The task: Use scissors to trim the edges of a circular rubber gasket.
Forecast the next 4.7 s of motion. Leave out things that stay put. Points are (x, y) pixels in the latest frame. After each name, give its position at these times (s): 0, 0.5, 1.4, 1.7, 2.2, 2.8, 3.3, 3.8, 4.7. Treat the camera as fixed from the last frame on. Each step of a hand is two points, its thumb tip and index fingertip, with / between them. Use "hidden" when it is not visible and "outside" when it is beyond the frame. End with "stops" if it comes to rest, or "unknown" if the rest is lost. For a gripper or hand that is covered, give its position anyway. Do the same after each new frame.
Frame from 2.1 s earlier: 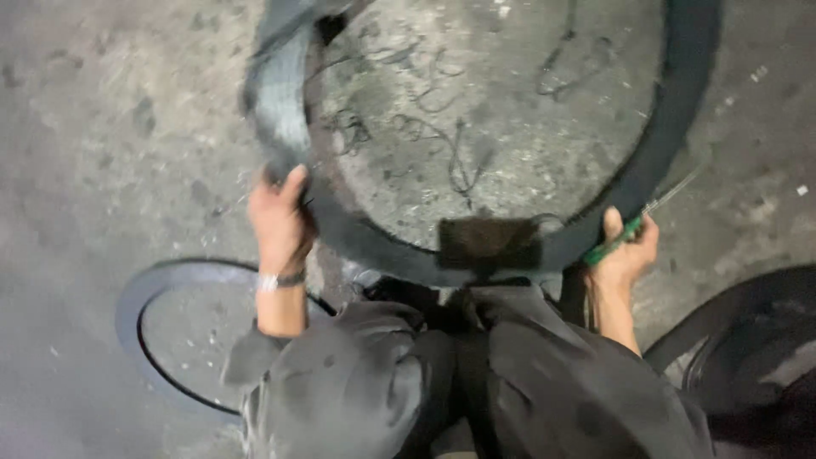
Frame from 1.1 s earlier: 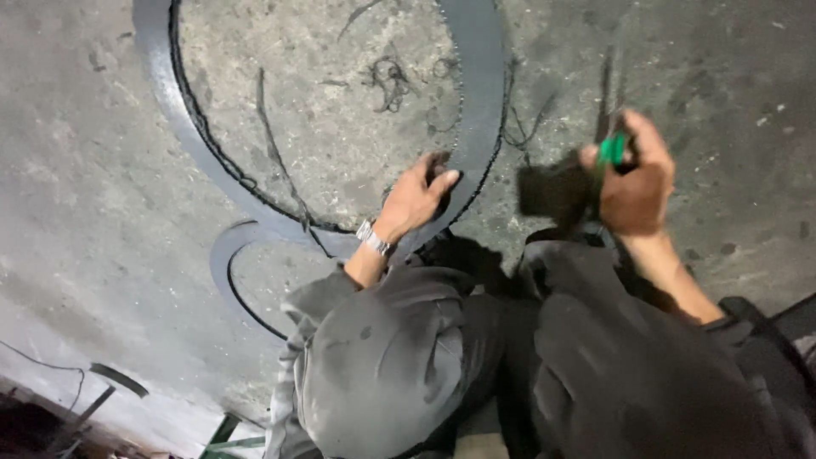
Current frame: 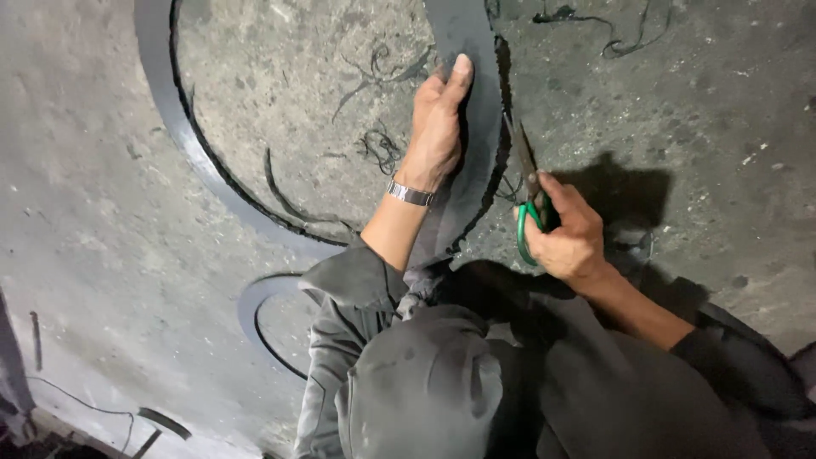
large dark rubber ring gasket: (321, 77) (323, 66) (323, 77) (322, 81) (322, 81) (325, 83) (333, 99) (330, 116) (328, 114)
green-handled scissors: (528, 189) (518, 175) (518, 165) (519, 140) (523, 173) (520, 148) (521, 149) (517, 158) (522, 165)
left hand: (465, 63)/(483, 62) (466, 60)/(484, 69) (473, 62)/(483, 69) (478, 75)/(481, 93) (477, 77)/(486, 81) (479, 91)/(490, 94) (481, 137)/(487, 146) (441, 83)/(465, 91) (455, 82)/(468, 84)
right hand: (522, 206)/(541, 173) (513, 197)/(532, 159) (507, 184)/(526, 148) (508, 157)/(530, 126) (513, 189)/(530, 157) (510, 165)/(526, 136) (510, 164)/(522, 137) (508, 180)/(524, 145) (513, 181)/(527, 147)

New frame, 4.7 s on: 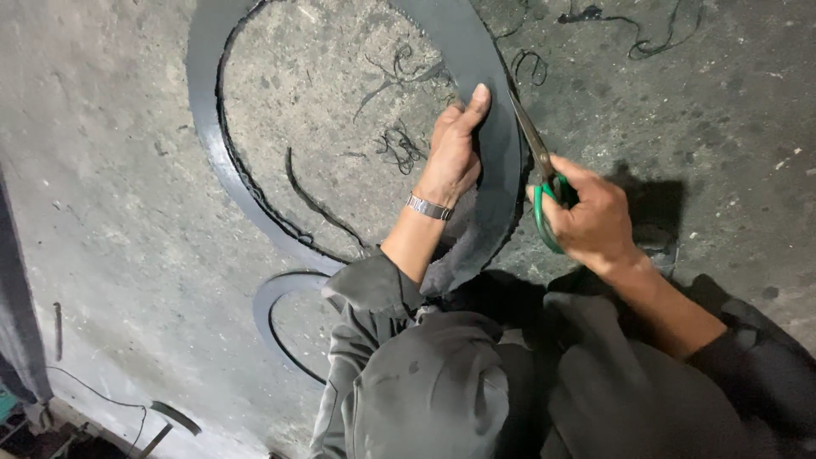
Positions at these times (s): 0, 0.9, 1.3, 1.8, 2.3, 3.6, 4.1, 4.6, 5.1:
large dark rubber ring gasket: (354, 121) (353, 127) (353, 131) (346, 136) (352, 146) (341, 168) (343, 150) (350, 136) (348, 139)
green-handled scissors: (546, 173) (538, 118) (531, 76) (513, 45) (509, 23) (514, 226) (555, 216) (540, 219) (532, 202)
left hand: (480, 91)/(492, 93) (487, 102)/(501, 107) (488, 105)/(498, 111) (486, 109)/(501, 106) (507, 134)/(519, 137) (303, 270)/(283, 266) (473, 127)/(488, 125) (468, 119)/(485, 116) (470, 121)/(483, 114)
right hand: (537, 189)/(551, 156) (529, 142)/(531, 123) (530, 98)/(539, 67) (509, 69)/(521, 30) (500, 54)/(511, 11) (491, 246)/(509, 214) (533, 238)/(552, 211) (528, 242)/(543, 204) (520, 222)/(534, 186)

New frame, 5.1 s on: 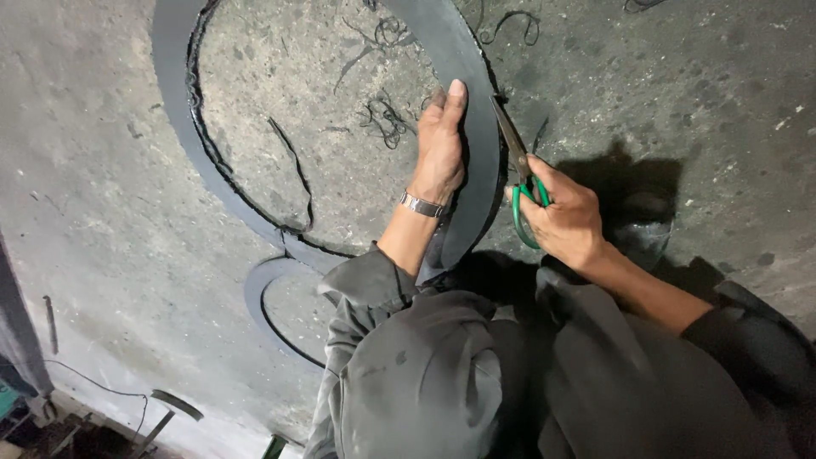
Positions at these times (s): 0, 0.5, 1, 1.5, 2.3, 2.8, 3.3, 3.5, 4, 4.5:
large dark rubber ring gasket: (326, 110) (328, 111) (328, 112) (325, 111) (315, 112) (352, 122) (346, 130) (352, 131) (325, 135) (303, 140)
green-handled scissors: (524, 172) (520, 163) (515, 128) (508, 95) (488, 60) (483, 3) (494, 34) (511, 29) (491, 97) (477, 186)
left hand: (457, 86)/(471, 79) (461, 88)/(472, 78) (461, 91)/(474, 83) (462, 93)/(472, 83) (453, 95)/(470, 92) (500, 142)/(499, 159) (471, 178)/(468, 170) (369, 240)/(348, 241) (322, 287)/(340, 292) (417, 135)/(433, 137)
right hand: (512, 194)/(526, 155) (508, 185)/(528, 148) (505, 158)/(515, 124) (502, 123)/(504, 105) (481, 83)/(489, 56) (468, 21)/(504, 5) (481, 59)/(495, 6) (491, 63)/(506, 6) (474, 126)/(489, 78) (457, 214)/(469, 182)

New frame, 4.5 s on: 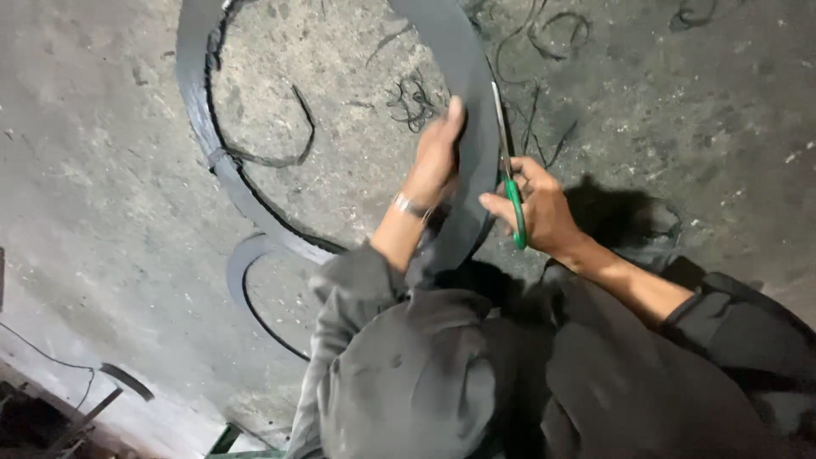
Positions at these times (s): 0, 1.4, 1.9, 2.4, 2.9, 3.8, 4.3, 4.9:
large dark rubber ring gasket: (338, 105) (351, 83) (352, 83) (351, 85) (348, 88) (338, 99) (352, 126) (378, 122)
green-handled scissors: (509, 176) (529, 179) (527, 165) (528, 131) (522, 82) (500, 18) (520, 55) (539, 56)
left hand: (454, 118)/(465, 124) (468, 63)/(482, 76) (473, 69)/(479, 98) (474, 71)/(476, 104) (476, 74)/(483, 99) (481, 97)/(495, 112) (493, 143)/(500, 145) (377, 272)/(392, 277)
right hand: (486, 200)/(499, 172) (520, 205)/(534, 167) (516, 184)/(538, 146) (518, 150)/(530, 122) (520, 103)/(531, 65) (497, 39)/(508, 8) (504, 87)/(516, 47) (522, 101)/(535, 65)

